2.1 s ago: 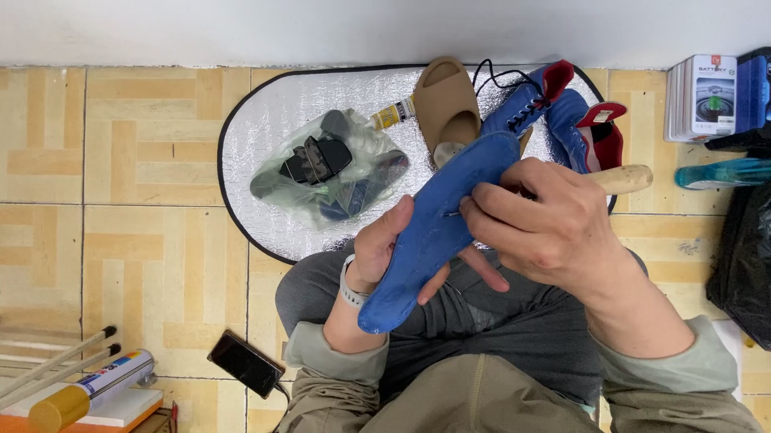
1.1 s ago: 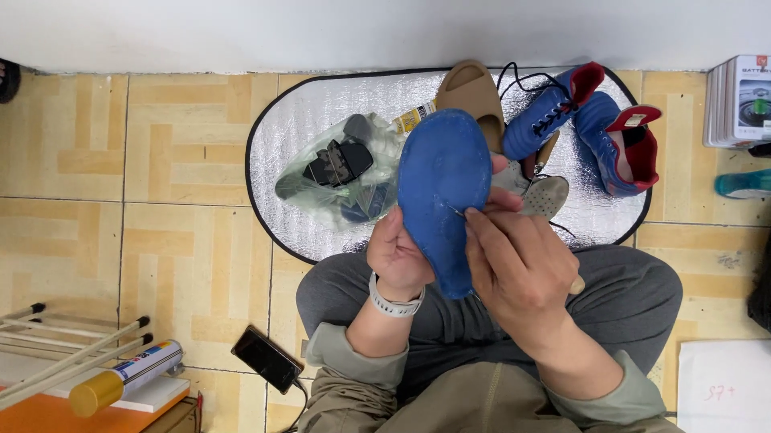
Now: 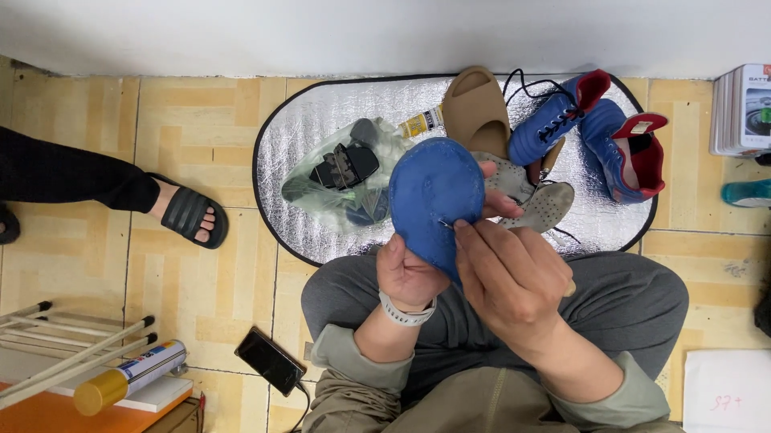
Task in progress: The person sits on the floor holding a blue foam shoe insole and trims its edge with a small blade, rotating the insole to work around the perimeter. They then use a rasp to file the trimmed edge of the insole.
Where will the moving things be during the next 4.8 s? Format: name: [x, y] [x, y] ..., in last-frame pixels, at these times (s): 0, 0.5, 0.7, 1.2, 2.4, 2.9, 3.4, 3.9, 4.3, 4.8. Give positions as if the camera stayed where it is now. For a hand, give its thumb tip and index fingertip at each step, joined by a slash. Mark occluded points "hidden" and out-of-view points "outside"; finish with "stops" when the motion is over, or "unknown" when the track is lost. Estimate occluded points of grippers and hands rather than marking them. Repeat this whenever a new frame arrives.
blue foam shoe insole: [436, 204] [437, 205] [438, 204] [436, 204] [431, 205] [431, 205] [435, 206] [434, 205] [442, 216] [446, 256]
wooden-handled metal rasp: [506, 255] [507, 256] [513, 250] [516, 247] [502, 260] [502, 253] [506, 253] [507, 251] [566, 200] [588, 156]
left hand: [388, 237]/[475, 162] [392, 240]/[473, 159] [396, 241]/[476, 160] [389, 240]/[465, 164] [388, 240]/[469, 160] [387, 241]/[475, 163] [390, 240]/[468, 160] [391, 240]/[466, 161] [382, 207]/[467, 180] [410, 193]/[490, 200]
right hand: [465, 236]/[462, 222] [469, 237]/[463, 224] [476, 225]/[470, 211] [476, 224]/[471, 213] [463, 243]/[452, 227] [461, 231]/[455, 220] [466, 238]/[455, 222] [463, 237]/[455, 220] [517, 195]/[491, 182] [523, 182]/[501, 190]

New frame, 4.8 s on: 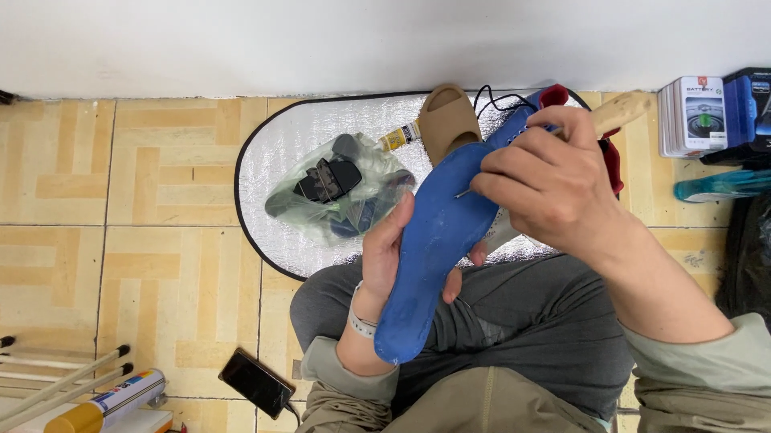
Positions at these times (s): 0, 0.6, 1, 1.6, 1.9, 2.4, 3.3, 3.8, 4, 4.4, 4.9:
blue foam shoe insole: [435, 247] [432, 250] [429, 252] [435, 260] [436, 259] [440, 262] [440, 259] stops
wooden-handled metal rasp: [554, 146] [534, 142] [515, 161] [523, 158] [524, 150] [528, 152] [525, 186] [529, 180] [537, 172] [522, 187] [525, 176]
left hand: [398, 189]/[472, 192] [397, 192]/[469, 198] [399, 190]/[472, 194] [405, 194]/[476, 197] [405, 195]/[476, 204] [408, 197]/[484, 208] [411, 200]/[486, 201] [409, 198]/[483, 199] [410, 197]/[483, 201] stops
right hand: [500, 173]/[481, 180] [490, 175]/[472, 177] [481, 198]/[459, 193] [481, 204]/[466, 195] [486, 197]/[470, 182] [490, 191]/[475, 182] [481, 238]/[469, 220] [482, 220]/[472, 205] [490, 212]/[476, 195] [480, 238]/[467, 215] [484, 217]/[474, 207]

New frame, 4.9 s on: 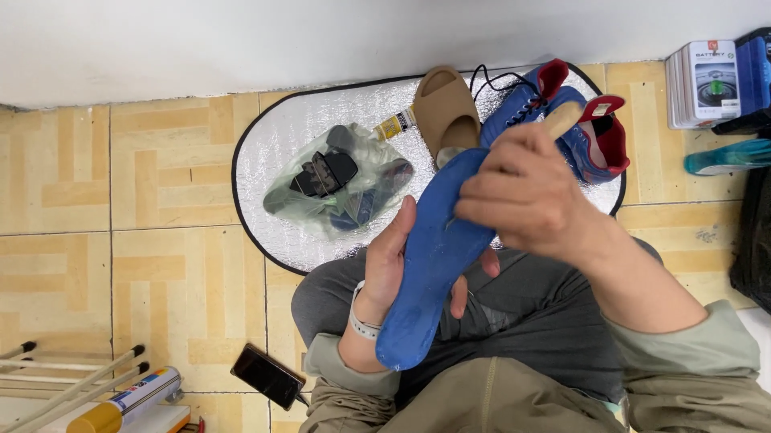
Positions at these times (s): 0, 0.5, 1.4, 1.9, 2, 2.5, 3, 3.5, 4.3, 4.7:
wooden-handled metal rasp: [513, 165] [527, 151] [507, 185] [516, 177] [509, 178] [505, 188] [520, 171] [527, 149] [528, 147] [526, 175]
right hand: [472, 209]/[461, 200] [486, 192]/[472, 183] [478, 264]/[456, 228] [476, 270]/[461, 221] [475, 271]/[458, 223] [482, 260]/[460, 232] [484, 235]/[463, 207] [487, 205]/[471, 185] [489, 197]/[475, 182] [478, 249]/[469, 215]

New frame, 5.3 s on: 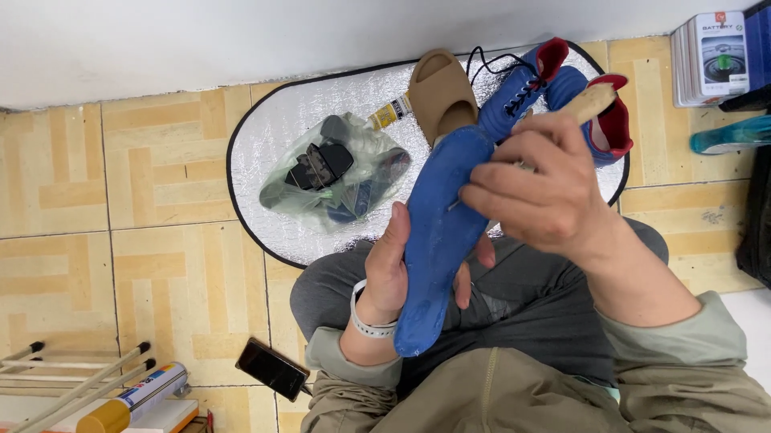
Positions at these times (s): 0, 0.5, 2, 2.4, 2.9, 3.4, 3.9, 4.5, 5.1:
blue foam shoe insole: [438, 238] [436, 233] [401, 206] [384, 206] [384, 212] [386, 210] [391, 206] [391, 210] [397, 211]
wooden-handled metal rasp: [530, 149] [525, 167] [520, 197] [436, 198] [431, 205] [433, 203] [439, 197] [436, 206] [441, 206]
left hand: [387, 204]/[471, 186] [384, 209]/[462, 185] [397, 218]/[423, 147] [393, 224]/[395, 132] [389, 228]/[390, 130] [392, 225]/[397, 133] [402, 223]/[403, 133] [398, 228]/[400, 138] [406, 229]/[417, 138]
right hand: [483, 217]/[469, 186] [460, 239]/[462, 201] [509, 193]/[509, 177] [431, 197]/[422, 176] [433, 212]/[416, 188] [437, 210]/[417, 184] [435, 197]/[424, 179] [436, 210]/[418, 188] [443, 211]/[427, 187]

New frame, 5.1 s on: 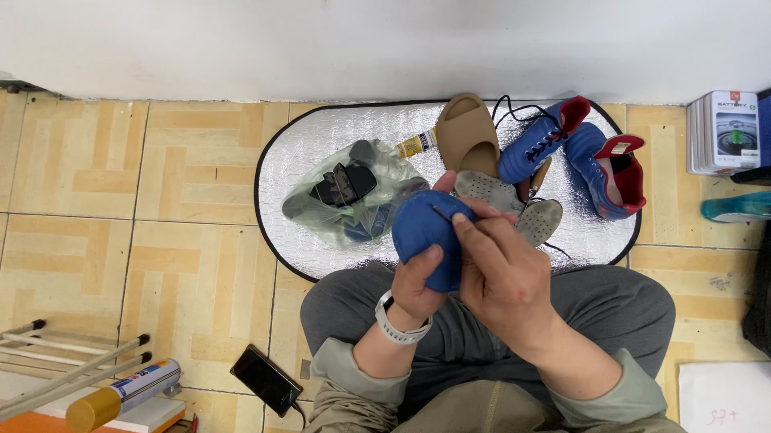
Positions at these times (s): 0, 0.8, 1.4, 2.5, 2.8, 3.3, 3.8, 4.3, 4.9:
left hand: [436, 250]/[452, 170] [377, 230]/[442, 168] [383, 225]/[447, 174] [385, 229]/[444, 171] [384, 230]/[444, 172] [386, 234]/[443, 175] [391, 233]/[446, 175] stops
right hand: [469, 239]/[459, 215] [460, 235]/[452, 211] [456, 240]/[446, 220] [458, 231]/[449, 212] [457, 238]/[447, 215] [455, 246]/[442, 224] [456, 243]/[445, 221] [456, 238]/[450, 222] [459, 239]/[452, 221]

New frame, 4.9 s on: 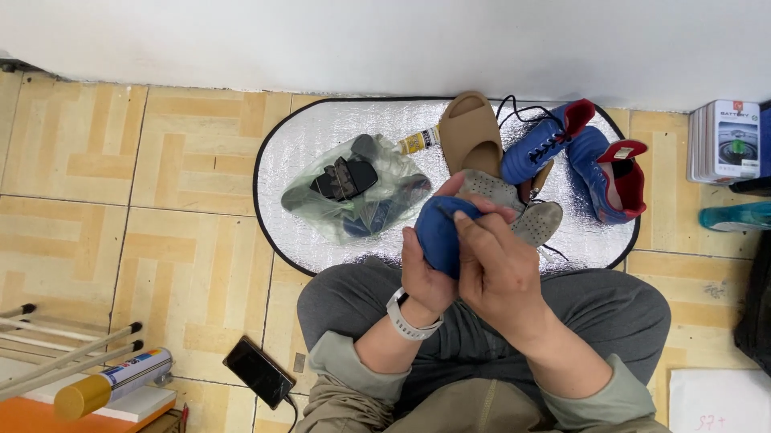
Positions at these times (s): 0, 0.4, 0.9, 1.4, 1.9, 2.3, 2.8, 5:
left hand: [398, 229]/[463, 174] [403, 225]/[465, 172] [404, 229]/[461, 173] [400, 224]/[464, 177] [405, 226]/[467, 175] [403, 223]/[470, 181] [404, 229]/[471, 184] [376, 200]/[425, 163]
right hand: [464, 235]/[458, 216] [465, 236]/[456, 215] [464, 236]/[455, 213] [461, 247]/[446, 225] [463, 234]/[457, 213] [456, 244]/[447, 224] [458, 234]/[455, 218] outside/[434, 406]

